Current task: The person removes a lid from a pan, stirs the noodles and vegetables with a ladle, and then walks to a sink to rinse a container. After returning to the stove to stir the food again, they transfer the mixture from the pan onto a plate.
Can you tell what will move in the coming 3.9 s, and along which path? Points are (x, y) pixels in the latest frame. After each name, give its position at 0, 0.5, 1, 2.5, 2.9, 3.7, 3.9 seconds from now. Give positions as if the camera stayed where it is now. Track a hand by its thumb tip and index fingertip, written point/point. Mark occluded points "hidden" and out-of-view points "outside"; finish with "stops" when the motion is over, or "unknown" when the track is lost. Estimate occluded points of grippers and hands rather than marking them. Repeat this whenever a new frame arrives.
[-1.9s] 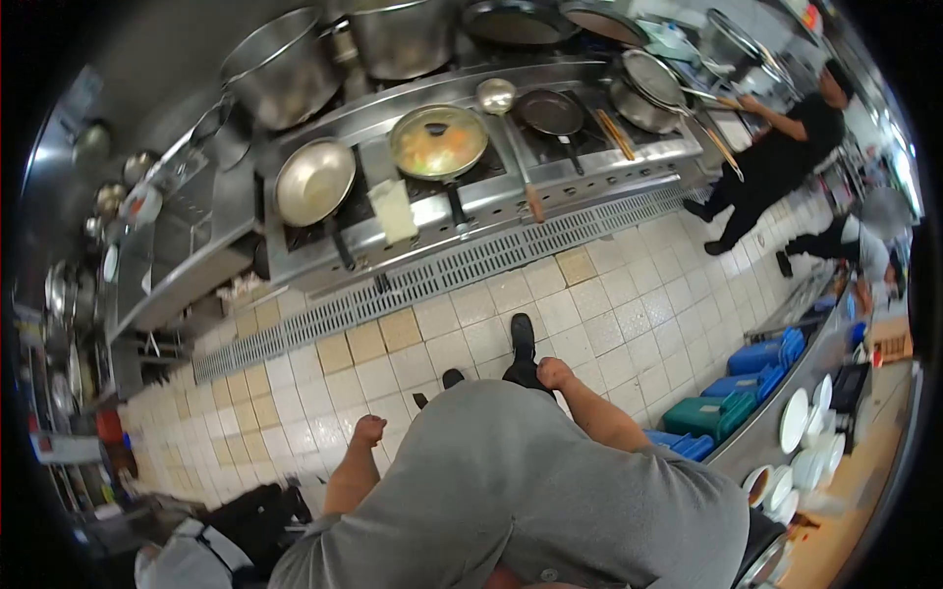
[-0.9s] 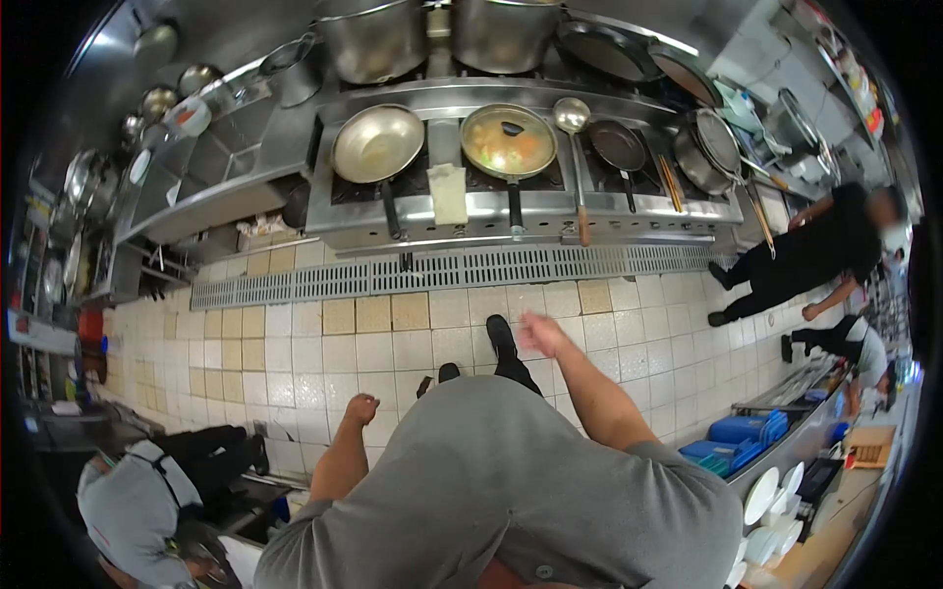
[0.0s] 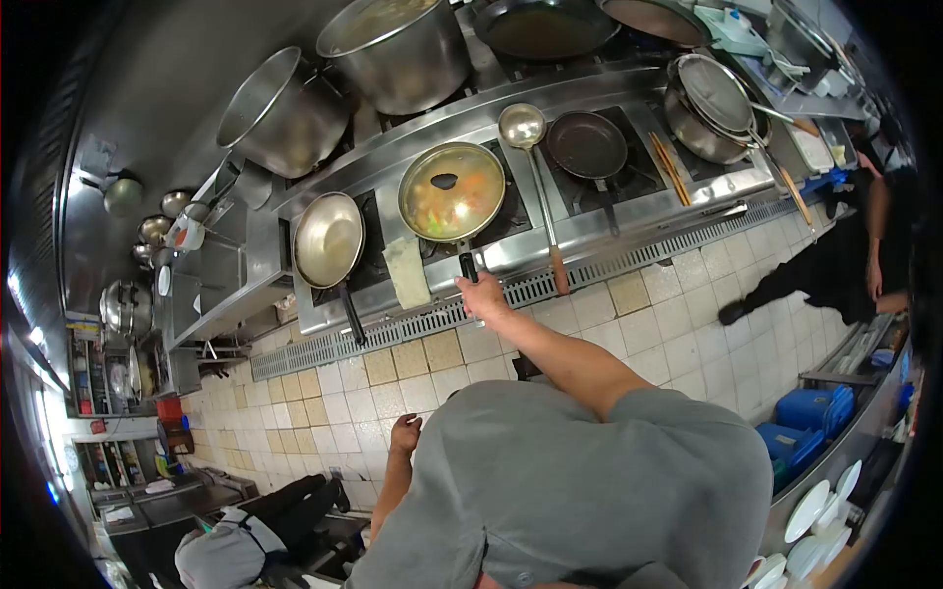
left hand: (421, 416)/(416, 411) (429, 428)/(427, 424) (415, 405)/(412, 403) (424, 402)/(421, 402) (426, 380)/(421, 376) (428, 391)/(425, 388) (427, 396)/(424, 394)
right hand: (458, 276)/(464, 284) (455, 275)/(461, 284) (549, 326)/(555, 318) (559, 339)/(568, 344) stops

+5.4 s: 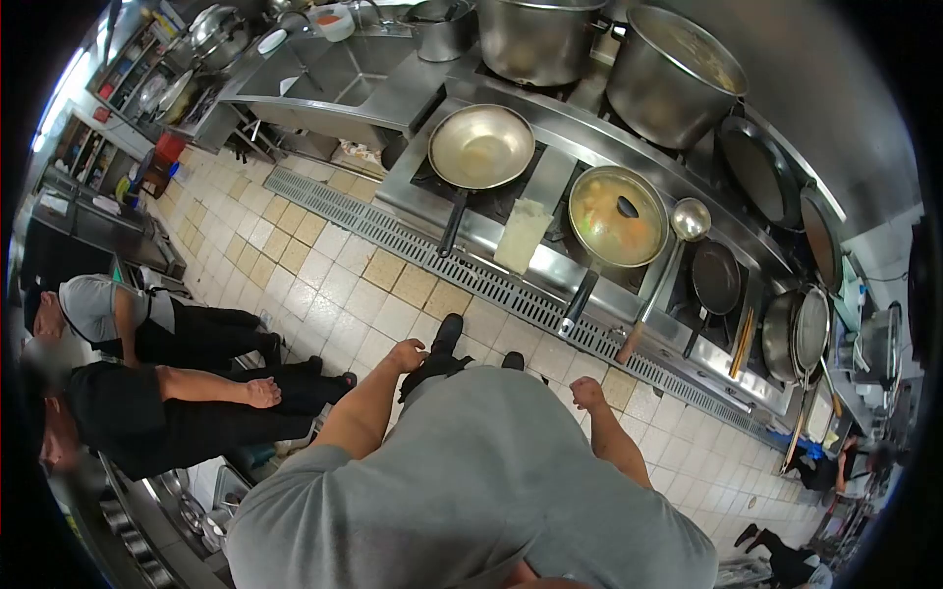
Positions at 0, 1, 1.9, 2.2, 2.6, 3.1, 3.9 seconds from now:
left hand: (427, 353)/(422, 346) (334, 356)/(333, 353) (320, 356)/(321, 355) (326, 353)/(326, 351) (333, 343)/(334, 339) (326, 363)/(327, 362) (349, 334)/(350, 332)
right hand: (569, 381)/(571, 388) (471, 419)/(473, 424) (436, 410)/(447, 408) (454, 430)/(461, 433) (450, 425)/(459, 427) (445, 420)/(446, 416) (460, 426)/(464, 431)

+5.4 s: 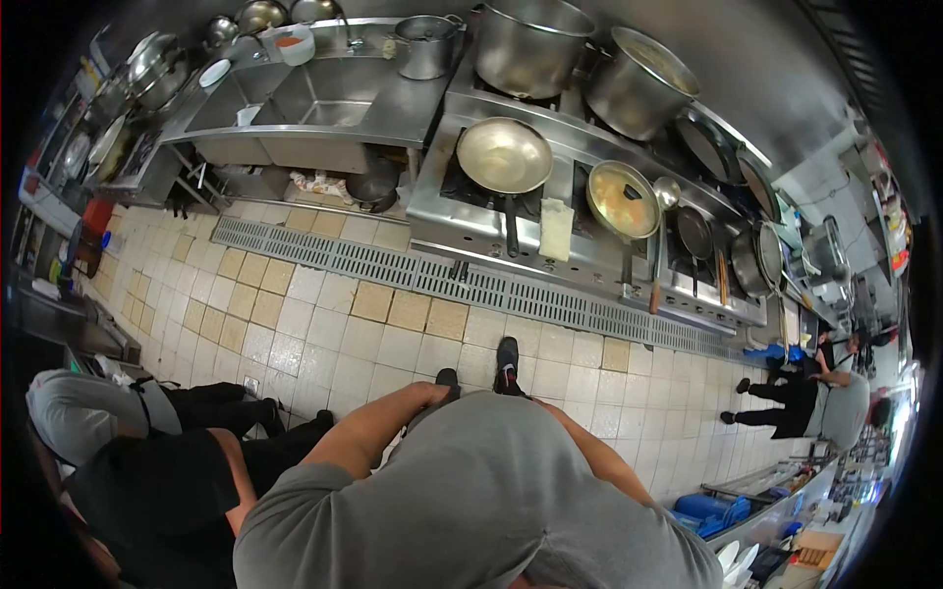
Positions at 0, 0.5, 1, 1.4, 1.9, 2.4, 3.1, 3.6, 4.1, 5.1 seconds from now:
left hand: (454, 411)/(452, 411) (452, 414)/(451, 410) (415, 403)/(404, 402) (412, 388)/(401, 385) (450, 374)/(443, 372) (446, 362)/(436, 363) (506, 321)/(495, 322) (507, 321)/(497, 318) (492, 325)/(484, 325) (486, 328)/(477, 329)

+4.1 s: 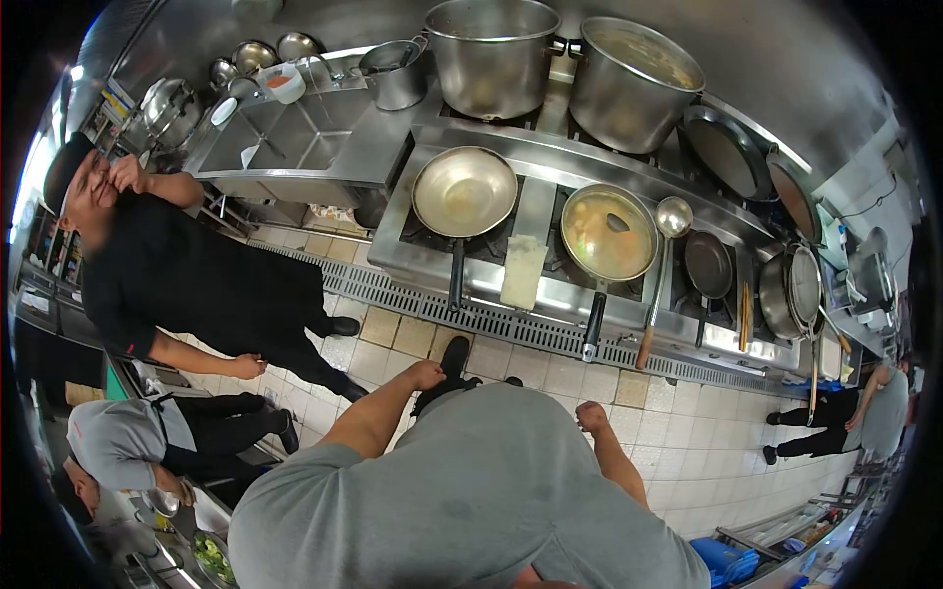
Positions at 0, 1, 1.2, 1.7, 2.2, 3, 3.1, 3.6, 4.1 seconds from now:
right hand: (576, 408)/(575, 410) (568, 427)/(566, 428) (569, 425)/(569, 429) (570, 424)/(568, 431) (573, 429)/(571, 432) (565, 423)/(563, 424) (565, 423)/(564, 424) (584, 430)/(584, 429) (567, 412)/(567, 415)

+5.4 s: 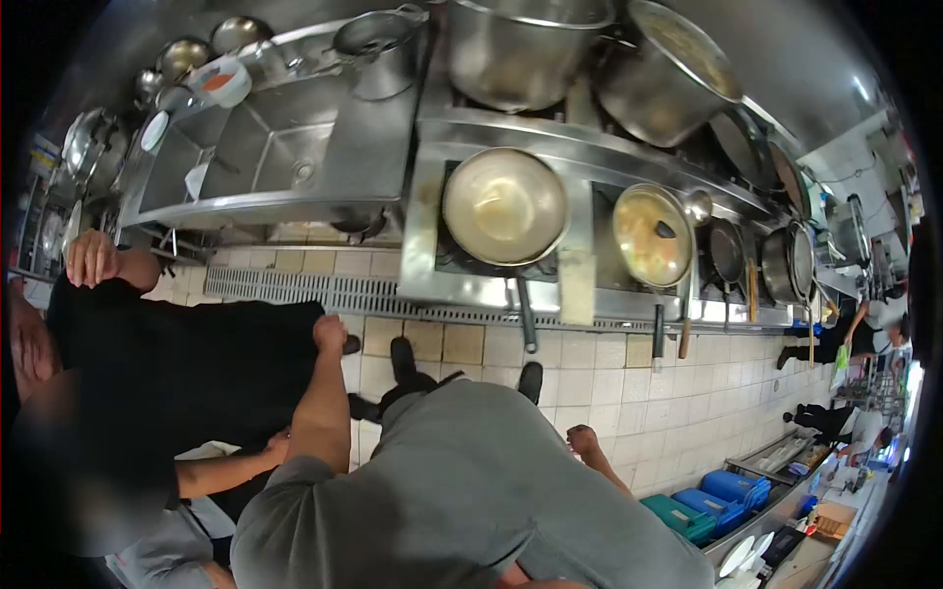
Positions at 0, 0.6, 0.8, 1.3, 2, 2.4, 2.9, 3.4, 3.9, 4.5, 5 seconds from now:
translucent white plastic container: (194, 180) (194, 180) (194, 180) (202, 178) (177, 95) (286, 131) (304, 137) stops
left hand: (336, 313)/(340, 315) (220, 222)/(223, 223) (191, 199)/(193, 199) (193, 181)/(192, 188) (168, 96)/(170, 100) (283, 125)/(279, 128) (288, 133)/(279, 130) (360, 257)/(364, 244) (371, 303)/(369, 304) (449, 345)/(445, 344) (497, 363)/(493, 362)
right hand: (562, 437)/(564, 437) (477, 381)/(479, 381) (467, 380)/(469, 381) unknown

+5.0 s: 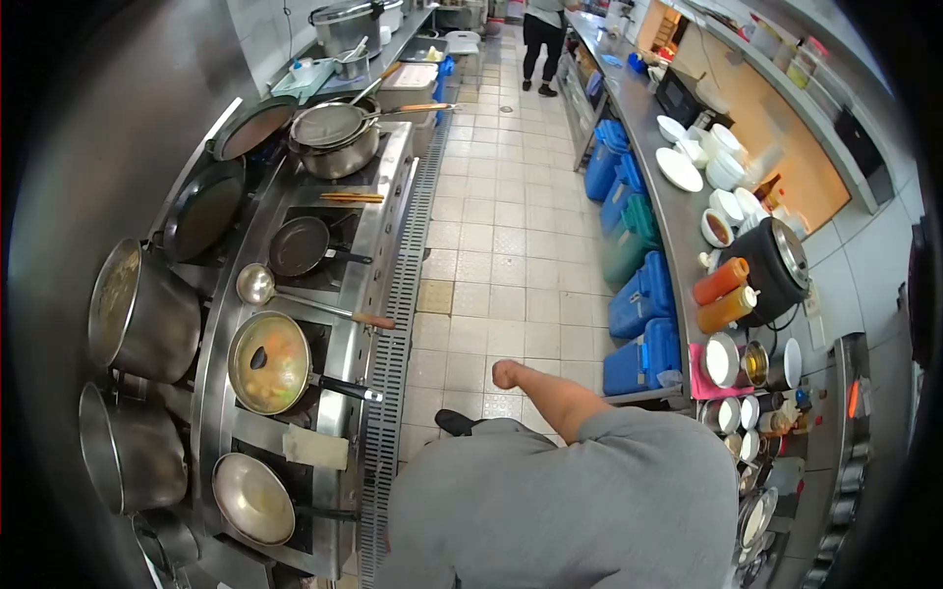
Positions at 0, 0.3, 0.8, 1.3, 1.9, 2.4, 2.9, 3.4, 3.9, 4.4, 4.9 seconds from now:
left hand: (396, 506)/(398, 506) (399, 492)/(401, 493) (412, 481)/(410, 488) (434, 450)/(433, 454) (417, 446)/(414, 452) (443, 471)/(440, 478) (429, 460)/(426, 466) stops
right hand: (495, 376)/(501, 378) (523, 410)/(527, 408) (448, 348)/(450, 347) (487, 281)/(489, 280) (455, 337)/(457, 337) (481, 308)/(481, 303) (448, 326)/(454, 328) (480, 316)/(484, 312) (460, 321)/(465, 316) stops

